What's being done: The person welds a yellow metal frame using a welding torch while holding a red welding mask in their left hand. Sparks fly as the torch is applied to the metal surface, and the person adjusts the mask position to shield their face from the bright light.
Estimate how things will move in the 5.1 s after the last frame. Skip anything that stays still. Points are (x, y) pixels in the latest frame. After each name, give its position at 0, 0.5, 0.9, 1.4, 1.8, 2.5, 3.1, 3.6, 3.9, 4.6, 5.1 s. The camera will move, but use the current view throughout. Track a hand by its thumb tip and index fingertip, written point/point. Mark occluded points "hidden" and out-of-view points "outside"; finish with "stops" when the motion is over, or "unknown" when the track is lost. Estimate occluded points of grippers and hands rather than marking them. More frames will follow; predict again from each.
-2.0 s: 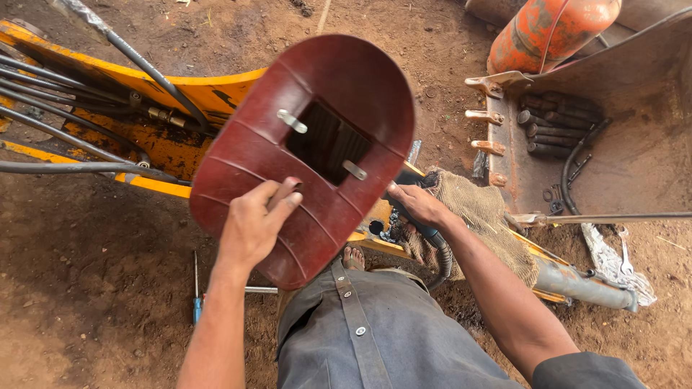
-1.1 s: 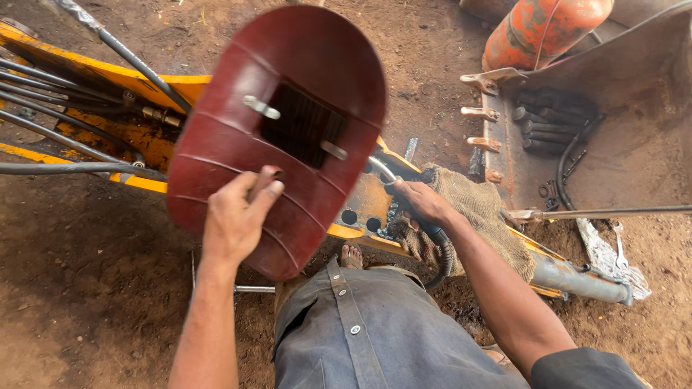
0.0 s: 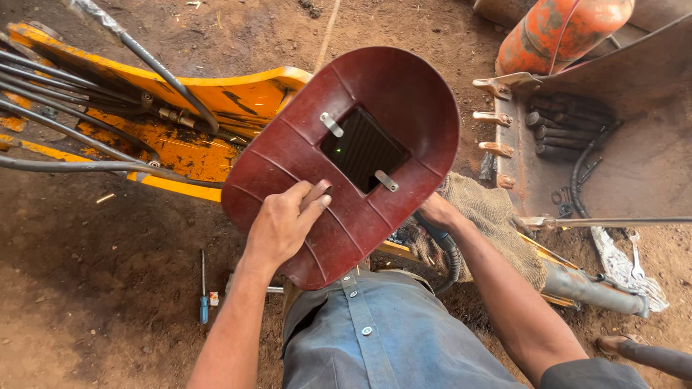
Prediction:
red handheld welding mask: (339, 168) (307, 148) (214, 126) (258, 135) (332, 167) (271, 128) (231, 120) (286, 141) (340, 177) (244, 135) (235, 132)
welding torch with blue handle: (425, 221) (418, 207) (426, 206) (418, 205) (423, 214) (419, 205) (412, 208) (407, 210) (427, 229) (416, 210) (419, 212)
left hand: (326, 196)/(313, 199) (304, 184)/(296, 182) (244, 171)/(245, 190) (271, 173)/(260, 192) (323, 196)/(312, 197) (283, 165)/(275, 184) (259, 159)/(255, 184) (290, 181)/(278, 185) (326, 204)/(306, 211) (262, 174)/(258, 196) (257, 173)/(256, 193)
right hand: (404, 191)/(408, 212) (410, 186)/(403, 200) (418, 186)/(411, 201) (412, 187)/(405, 199) (414, 186)/(412, 206) (415, 189)/(408, 201) (404, 193)/(396, 203) (396, 191)/(389, 201) (396, 208)/(397, 216) (410, 193)/(401, 202) (415, 193)/(409, 208)

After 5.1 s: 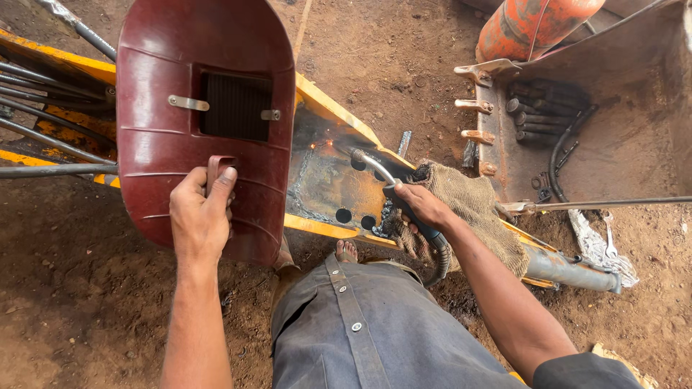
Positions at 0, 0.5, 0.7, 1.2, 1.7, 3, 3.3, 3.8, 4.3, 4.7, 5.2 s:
red handheld welding mask: (205, 126) (226, 127) (236, 126) (316, 161) (311, 159) (210, 113) (251, 106) (287, 105) (341, 162) (335, 159) (233, 95)
welding torch with blue handle: (402, 201) (397, 199) (395, 200) (409, 218) (405, 213) (430, 203) (434, 205) (430, 209) (441, 244) (438, 237) (435, 207)
left hand: (232, 169)/(232, 189) (245, 164)/(240, 192) (252, 165)/(242, 190) (307, 192)/(293, 195) (303, 191)/(288, 197) (235, 159)/(232, 181) (263, 149)/(249, 170) (288, 143)/(272, 152) (323, 177)/(314, 176) (318, 177)/(301, 179) (249, 138)/(240, 158)
right hand: (398, 183)/(392, 198) (389, 183)/(384, 195) (387, 181)/(383, 195) (387, 186)/(384, 200) (389, 183)/(380, 197) (417, 202)/(414, 196) (425, 199)/(421, 198) (421, 201)/(418, 203) (427, 208)/(426, 208) (429, 214)/(422, 214) (427, 202)/(422, 198)

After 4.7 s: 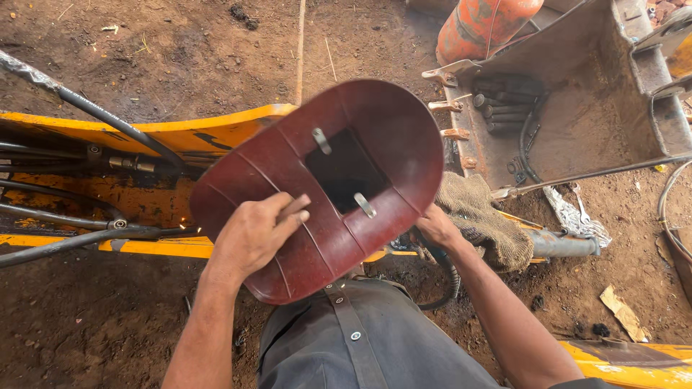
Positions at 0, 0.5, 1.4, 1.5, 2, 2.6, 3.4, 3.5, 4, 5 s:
red handheld welding mask: (317, 191) (198, 146) (198, 176) (211, 178) (307, 198) (268, 190) (252, 183) (279, 189) (296, 197) (219, 180)
welding torch with blue handle: (425, 239) (419, 213) (390, 200) (389, 201) (404, 219) (391, 201) (388, 200) (387, 199) (392, 208) (392, 201)
left hand: (304, 213)/(286, 217) (224, 188)/(217, 208) (228, 216)/(221, 245) (235, 219)/(232, 236) (304, 229)/(287, 237) (278, 224)/(264, 223) (264, 223)/(254, 230) (281, 228)/(268, 234) (295, 231)/(278, 236) (243, 219)/(238, 247)
right hand: (413, 218)/(406, 218) (411, 210)/(404, 205) (376, 196)/(374, 195) (373, 195)/(372, 195) (379, 196)/(369, 195) (377, 197)/(373, 195) (374, 193)/(374, 192) (375, 195)/(373, 193) (376, 198)/(369, 192) (380, 195)/(376, 195)

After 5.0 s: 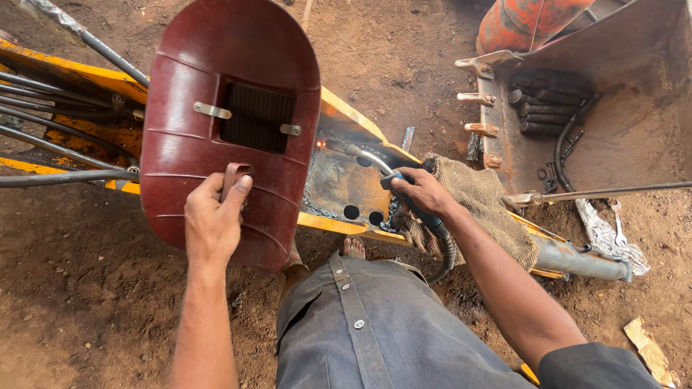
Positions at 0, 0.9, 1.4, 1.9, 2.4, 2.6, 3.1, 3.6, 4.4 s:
red handheld welding mask: (230, 134) (309, 162) (217, 130) (242, 135) (311, 164) (309, 164) (262, 142) (232, 133) (307, 161)
left hand: (248, 175)/(241, 201) (302, 193)/(285, 201) (243, 174)/(241, 195) (258, 175)/(249, 197) (304, 196)/(288, 203) (303, 196)/(286, 204) (271, 181)/(260, 193) (250, 175)/(247, 196) (301, 195)/(287, 203)

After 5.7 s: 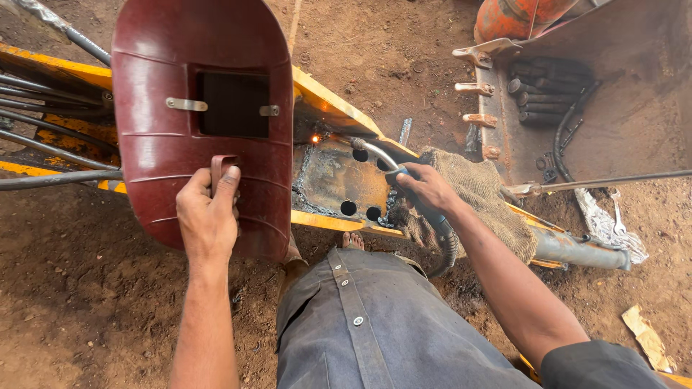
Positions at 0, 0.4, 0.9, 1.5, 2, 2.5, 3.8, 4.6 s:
red handheld welding mask: (203, 124) (216, 126) (241, 130) (307, 159) (253, 138) (212, 131) (301, 171) (208, 129)
welding torch with blue handle: (408, 183) (406, 183) (402, 184) (402, 192) (406, 184) (403, 186) (400, 195) (409, 185)
left hand: (234, 167)/(235, 191) (242, 167)/(240, 192) (256, 173)/(247, 193) (302, 190)/(283, 205) (266, 177)/(256, 197) (238, 173)/(239, 194) (298, 197)/(282, 204) (237, 173)/(236, 194)

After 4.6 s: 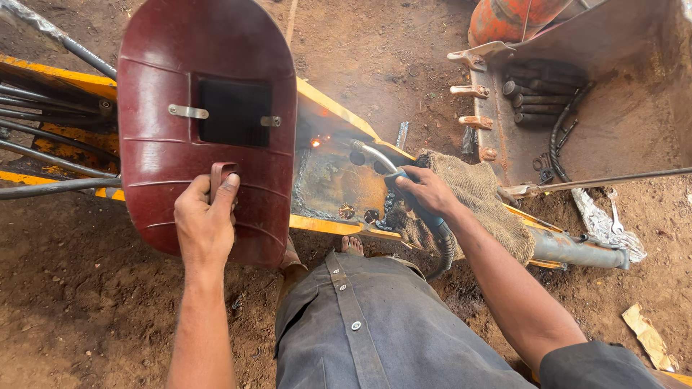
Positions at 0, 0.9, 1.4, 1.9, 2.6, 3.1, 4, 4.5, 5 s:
red handheld welding mask: (206, 131) (261, 145) (306, 168) (219, 133) (247, 141) (310, 166) (199, 133) (219, 138) (272, 154)
welding torch with blue handle: (408, 185) (401, 186) (407, 200) (406, 184) (403, 185) (408, 198) (407, 183) stops
left hand: (235, 174)/(234, 196) (269, 184)/(261, 203) (301, 197)/(285, 205) (238, 178)/(239, 198) (259, 182)/(250, 198) (302, 198)/(286, 206) (227, 177)/(229, 194) (239, 177)/(236, 202) (276, 188)/(267, 193)

